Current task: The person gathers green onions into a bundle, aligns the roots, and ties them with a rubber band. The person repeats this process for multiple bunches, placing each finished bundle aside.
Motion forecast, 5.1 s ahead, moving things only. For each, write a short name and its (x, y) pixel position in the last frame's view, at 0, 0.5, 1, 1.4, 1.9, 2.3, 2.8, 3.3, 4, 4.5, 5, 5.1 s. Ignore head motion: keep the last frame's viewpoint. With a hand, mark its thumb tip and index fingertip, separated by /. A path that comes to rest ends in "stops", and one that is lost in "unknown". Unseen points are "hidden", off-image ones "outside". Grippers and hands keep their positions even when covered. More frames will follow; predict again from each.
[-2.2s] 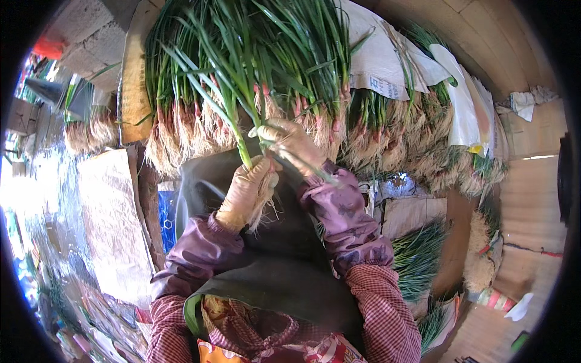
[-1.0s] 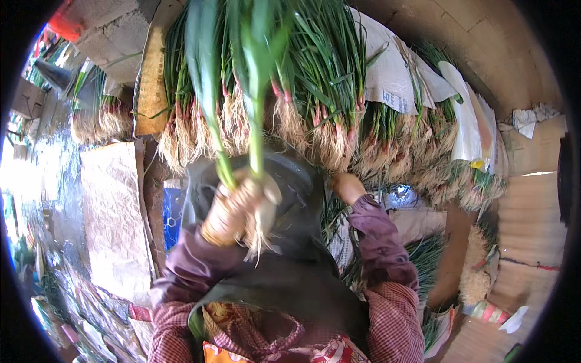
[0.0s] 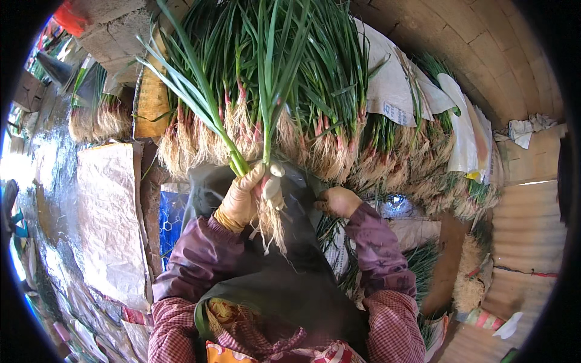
bunch of green onions: (238, 132) (226, 143) (212, 129) (225, 129) (226, 143) (231, 148) (225, 158) (216, 158) (183, 133) (201, 143) (212, 164) (207, 166)
left hand: (256, 165)/(278, 173) (256, 188)/(272, 201) (258, 154)/(265, 146) (263, 151)/(266, 160) (258, 173)/(274, 171) (266, 172)/(272, 175) (237, 189)/(239, 202) (237, 191)/(244, 202) (211, 148)/(219, 147) (235, 163)/(244, 166) (246, 195)/(249, 196) (240, 192)/(243, 191)
right hand: (316, 186)/(319, 185) (315, 137)/(317, 145) (270, 79)/(278, 85) (265, 132)/(268, 134) (298, 130)/(309, 135) (271, 146)/(272, 145) (272, 152)/(252, 147) (265, 179)/(269, 181) (233, 88)/(239, 92) (295, 139)/(296, 146) (258, 153)/(266, 158) (260, 149)/(266, 153)

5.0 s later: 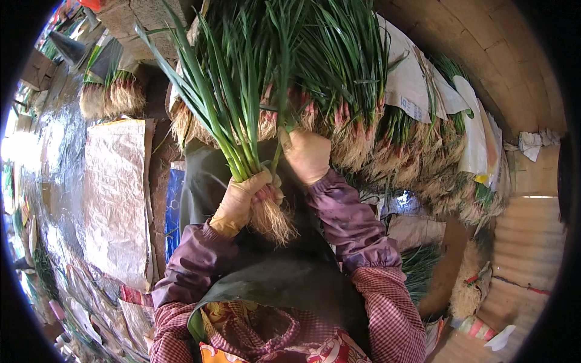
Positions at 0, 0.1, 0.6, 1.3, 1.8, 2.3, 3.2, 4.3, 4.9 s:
bunch of green onions: (236, 136) (231, 137) (218, 151) (233, 138) (284, 113) (293, 114) (287, 124) (299, 146) (297, 141)
left hand: (268, 170)/(270, 172) (263, 166)/(265, 166) (241, 176)/(250, 177) (246, 170)/(248, 184) (294, 161)/(312, 158) (319, 147)/(322, 148) (286, 156)/(295, 163) (318, 183)/(319, 184) (313, 182)/(316, 179)
right hand: (282, 131)/(289, 137) (283, 127)/(289, 132) (326, 139)/(331, 146) (286, 163)/(290, 163) (362, 118)/(368, 122) (332, 134)/(334, 136) (312, 132)/(296, 137) (336, 164)/(326, 172) (334, 183)/(336, 182)

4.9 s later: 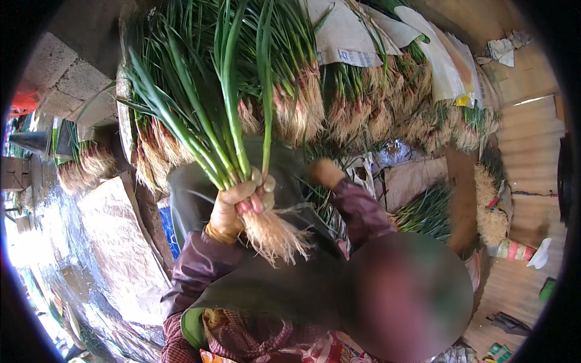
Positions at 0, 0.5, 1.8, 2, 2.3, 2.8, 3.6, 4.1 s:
bunch of green onions: (222, 150) (224, 144) (216, 143) (213, 141) (219, 139) (227, 134) (236, 117) (226, 119)
left hand: (253, 183)/(258, 177) (249, 179)/(260, 178) (246, 166)/(252, 161) (242, 164)/(249, 159) (245, 169)/(252, 167) (266, 173)/(271, 168) (270, 145)/(275, 143) (249, 152)/(261, 149)
right hand: (298, 165)/(302, 164) (253, 150)/(260, 154) (293, 126)/(298, 127) (294, 148)/(295, 140) (270, 166)/(271, 164) (306, 106)/(297, 112) (277, 112)/(285, 107) (295, 124)/(298, 124)

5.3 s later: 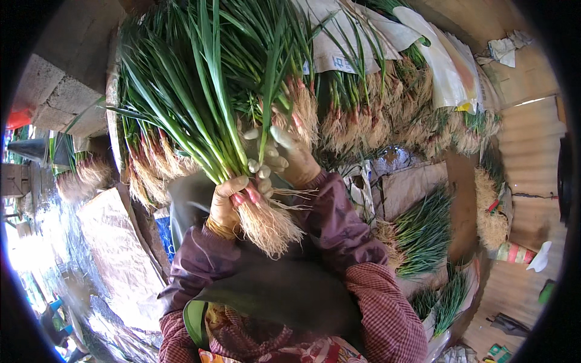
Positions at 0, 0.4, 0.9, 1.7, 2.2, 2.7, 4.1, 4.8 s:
bunch of green onions: (218, 150) (216, 157) (221, 152) (239, 139) (221, 135) (239, 141) (215, 144) (227, 141)
single green onion: (266, 127) (268, 130) (334, 87) hidden hidden hidden hidden hidden
left hand: (244, 182)/(256, 166) (240, 194)/(251, 177) (254, 191)/(264, 178) (273, 168)/(277, 160) (237, 169)/(258, 140) (271, 171)/(277, 162) (249, 176)/(261, 154) (248, 172)/(263, 162)
right hand: (276, 128)/(261, 140) (304, 155)/(305, 156) (330, 97)/(316, 98) (275, 137)/(283, 139) (317, 86)/(319, 86) (278, 128)/(282, 120) (299, 82)/(306, 83) (274, 130)/(275, 145)

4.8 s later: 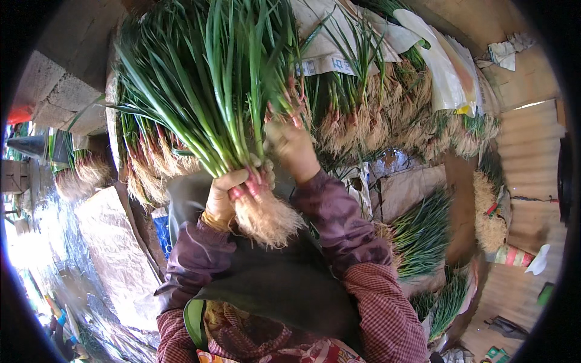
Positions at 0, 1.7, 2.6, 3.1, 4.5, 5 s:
bunch of green onions: (222, 141) (198, 144) (211, 132) (199, 132) (223, 148) (212, 151)
left hand: (242, 172)/(258, 162) (210, 189)/(237, 161) (225, 164)/(250, 141) (220, 168)/(248, 140) (235, 188)/(259, 165) (215, 192)/(245, 172)
right hand: (270, 130)/(271, 145) (341, 229)/(339, 229) (424, 179)/(414, 173) (347, 265)/(348, 264) (294, 129)/(278, 141) (307, 116)/(306, 127)

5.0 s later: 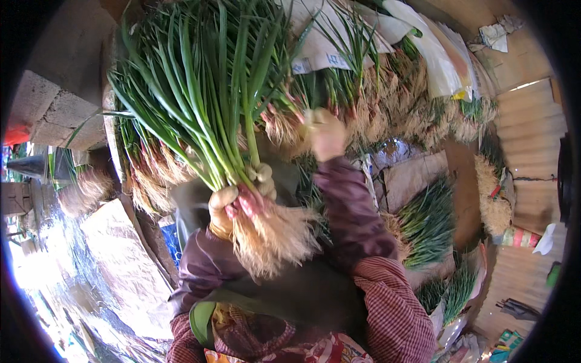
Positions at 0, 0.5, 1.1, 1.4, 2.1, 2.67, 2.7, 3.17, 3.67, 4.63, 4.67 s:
bunch of green onions: (220, 154) (211, 154) (213, 143) (214, 142) (239, 146) (241, 152) (241, 152) (240, 156) (231, 153) (205, 132) (208, 131)
single green onion: hidden hidden hidden (315, 54) (278, 120) (287, 126) (287, 125) (289, 126) (353, 105) (376, 80) (378, 84)
left hand: (226, 195)/(254, 173) (217, 189)/(246, 167) (219, 178)/(241, 143) (226, 183)/(252, 151) (259, 174)/(279, 159) (265, 179)/(279, 161) (267, 178)/(280, 162) (258, 184)/(277, 167) (253, 185)/(269, 166) (231, 170)/(245, 153) (231, 170)/(245, 153)
right hand: (309, 113)/(309, 124) (244, 129)/(240, 141) (307, 108)/(315, 111) (311, 61)/(312, 64) (279, 142)/(281, 145) (301, 150)/(306, 156) (292, 152)/(302, 159) (316, 162)/(319, 160) (347, 100)/(324, 100) (371, 90)/(367, 91) (372, 93)/(368, 94)

